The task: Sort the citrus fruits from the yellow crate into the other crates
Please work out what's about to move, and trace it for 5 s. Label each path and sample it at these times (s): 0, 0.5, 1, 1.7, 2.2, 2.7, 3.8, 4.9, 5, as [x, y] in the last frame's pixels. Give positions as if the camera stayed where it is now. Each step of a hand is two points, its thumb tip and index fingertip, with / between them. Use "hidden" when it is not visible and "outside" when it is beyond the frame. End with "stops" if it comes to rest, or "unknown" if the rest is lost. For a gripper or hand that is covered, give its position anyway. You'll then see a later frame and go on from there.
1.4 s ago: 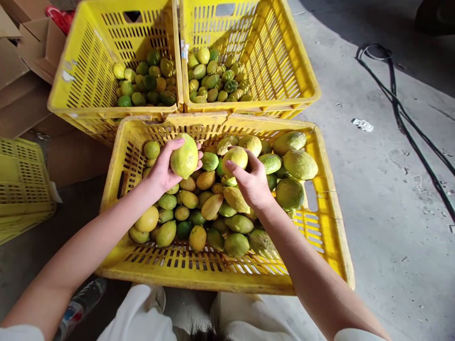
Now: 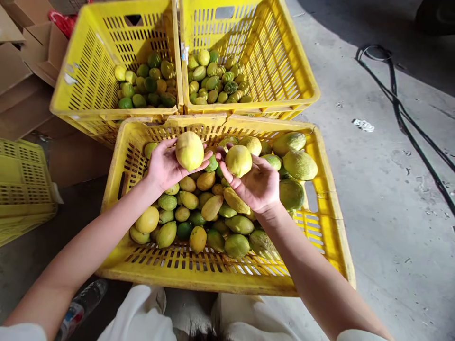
large yellow lemon: [189, 151] [185, 151] [185, 151] [187, 148] [181, 163] [187, 166] [157, 80] hidden hidden
yellow lemon with pointed tip: [238, 161] [238, 162] [240, 165] [238, 165] [236, 151] [217, 70] hidden hidden hidden
left hand: [178, 134]/[193, 134] [174, 133]/[191, 135] [178, 130]/[193, 136] [182, 134]/[188, 137] [173, 151]/[181, 151] [179, 146]/[183, 156] [129, 85]/[125, 61] [166, 159]/[166, 155] [164, 166]/[165, 160]
right hand: [252, 147]/[229, 151] [254, 148]/[231, 152] [243, 155]/[238, 149] [241, 152]/[237, 149] [246, 150]/[243, 138] [190, 72]/[190, 65] [178, 84]/[191, 70] [184, 153]/[185, 153] [188, 151]/[187, 152]

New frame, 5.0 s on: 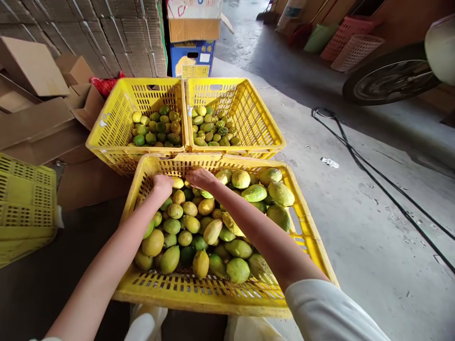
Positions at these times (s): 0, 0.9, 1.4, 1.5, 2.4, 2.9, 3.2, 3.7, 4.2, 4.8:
round yellow lemon: [177, 182] [175, 171] [168, 159] [168, 159] [175, 164] [196, 169] [198, 173] [196, 146] [202, 176] [199, 196]
bumpy green lemon: [206, 193] [206, 193] [206, 193] [206, 193] [212, 184] [221, 178] [228, 181] [229, 154] [253, 177] [259, 199]
small blemished yellow lemon: hidden [174, 210] [178, 189] [188, 184] [199, 189] hidden hidden hidden hidden hidden
left hand: [170, 192]/[171, 186] [188, 181]/[180, 169] [174, 152]/[176, 153] [173, 150]/[176, 155] [183, 151]/[182, 159] [192, 165]/[198, 163] [200, 166]/[199, 166] [189, 137]/[196, 138] [196, 167]/[207, 156] [197, 189]/[201, 184]
right hand: [192, 180]/[191, 180] [172, 221]/[167, 200] [175, 181]/[169, 184] [180, 174]/[173, 178] [204, 187]/[204, 182] [228, 170]/[215, 170] [228, 168]/[221, 171] [235, 140]/[227, 147] [256, 160]/[245, 167] [262, 182]/[252, 186]

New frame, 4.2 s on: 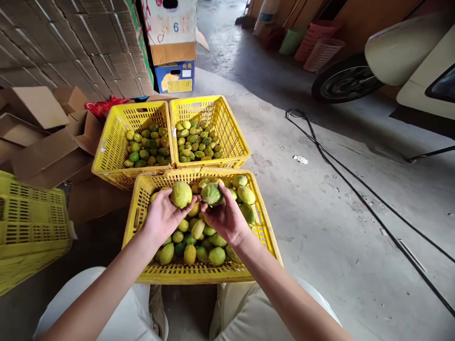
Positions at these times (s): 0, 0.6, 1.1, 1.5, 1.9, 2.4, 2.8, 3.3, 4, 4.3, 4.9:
round yellow lemon: [181, 194] [183, 206] [185, 209] [189, 205] [185, 206] [183, 206] [183, 210] [184, 202] [185, 206] [182, 210] [181, 205]
bumpy green lemon: [212, 193] [218, 205] [219, 202] [222, 202] [225, 204] [212, 205] [220, 206] [209, 207] [215, 206] [219, 206] [221, 207]
left hand: [177, 189]/[184, 180] [181, 202]/[184, 198] [183, 200]/[189, 197] [185, 195]/[188, 195] [179, 201]/[185, 194] [177, 197]/[185, 194] [180, 197]/[184, 194] [175, 198]/[182, 190] [177, 200]/[183, 192] [186, 198]/[185, 199] [179, 196]/[183, 197]
right hand: [215, 181]/[210, 185] [223, 194]/[218, 196] [226, 193]/[216, 193] [230, 192]/[219, 193] [229, 189]/[224, 188] [219, 199]/[210, 191] [227, 191]/[218, 194] [217, 197]/[209, 193] [223, 199]/[211, 194] [221, 196]/[218, 195] [224, 193]/[217, 196]

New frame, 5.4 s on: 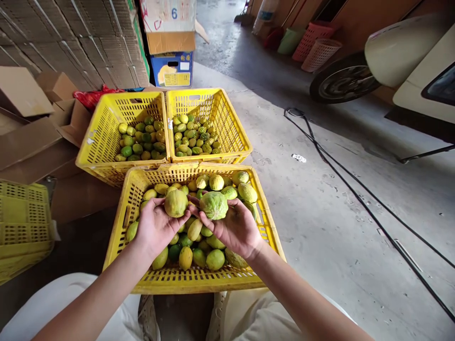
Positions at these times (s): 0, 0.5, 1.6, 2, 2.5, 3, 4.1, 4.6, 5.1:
left hand: [168, 198]/[177, 190] [173, 192]/[178, 190] [175, 194]/[178, 194] [172, 197]/[177, 191] [169, 196]/[177, 195] [173, 195]/[175, 196] [175, 194]/[185, 192] [185, 202]/[183, 195] [169, 196]/[183, 193]
right hand: [220, 199]/[209, 192] [218, 194]/[209, 189] [216, 192]/[217, 194] [217, 197]/[209, 188] [219, 189]/[215, 192] [215, 193]/[211, 191] [216, 194]/[211, 187] [215, 196]/[206, 187] [223, 193]/[208, 191]

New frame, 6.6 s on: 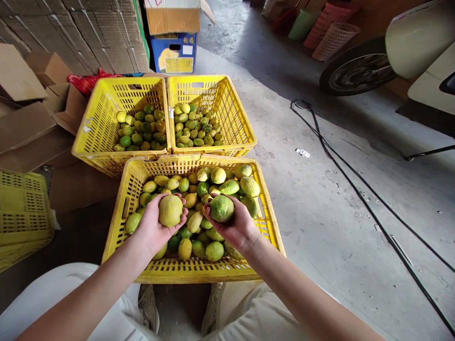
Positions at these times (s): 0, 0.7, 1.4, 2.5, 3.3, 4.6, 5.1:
round yellow lemon: [170, 210] [179, 207] [173, 203] [172, 200] [176, 197] [178, 211] [174, 204]
bumpy green lemon: [222, 208] [218, 196] [215, 195] [214, 196] [214, 194] [211, 210] [143, 102]
left hand: [171, 195]/[177, 193] [172, 191]/[184, 192] [169, 190]/[178, 188] [165, 192]/[169, 185] [169, 189]/[175, 182] [177, 194]/[179, 196] [171, 187]/[174, 191]
right hand: [220, 198]/[216, 191] [226, 185]/[216, 182] [222, 184]/[214, 181] [221, 192]/[212, 179] [220, 192]/[207, 181] [214, 202]/[209, 204] [187, 111]/[159, 116]

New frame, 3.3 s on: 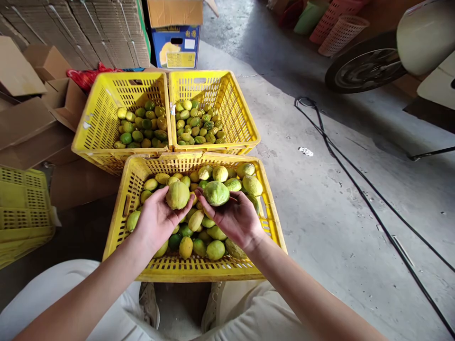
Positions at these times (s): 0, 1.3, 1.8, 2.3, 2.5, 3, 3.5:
round yellow lemon: [178, 195] [179, 210] [176, 203] [190, 221] [188, 183] hidden hidden
bumpy green lemon: [216, 193] [213, 209] [144, 97] hidden hidden hidden hidden
left hand: [170, 187]/[176, 181] [178, 192]/[181, 195] [173, 185]/[175, 189] [185, 205]/[188, 206] [183, 172]/[190, 171] outside [175, 177]/[178, 172]
right hand: [222, 191]/[209, 179] [216, 200]/[210, 203] [189, 107]/[160, 111] [233, 195]/[239, 188] [234, 191]/[238, 185] [231, 184]/[237, 184] [233, 187]/[236, 181]

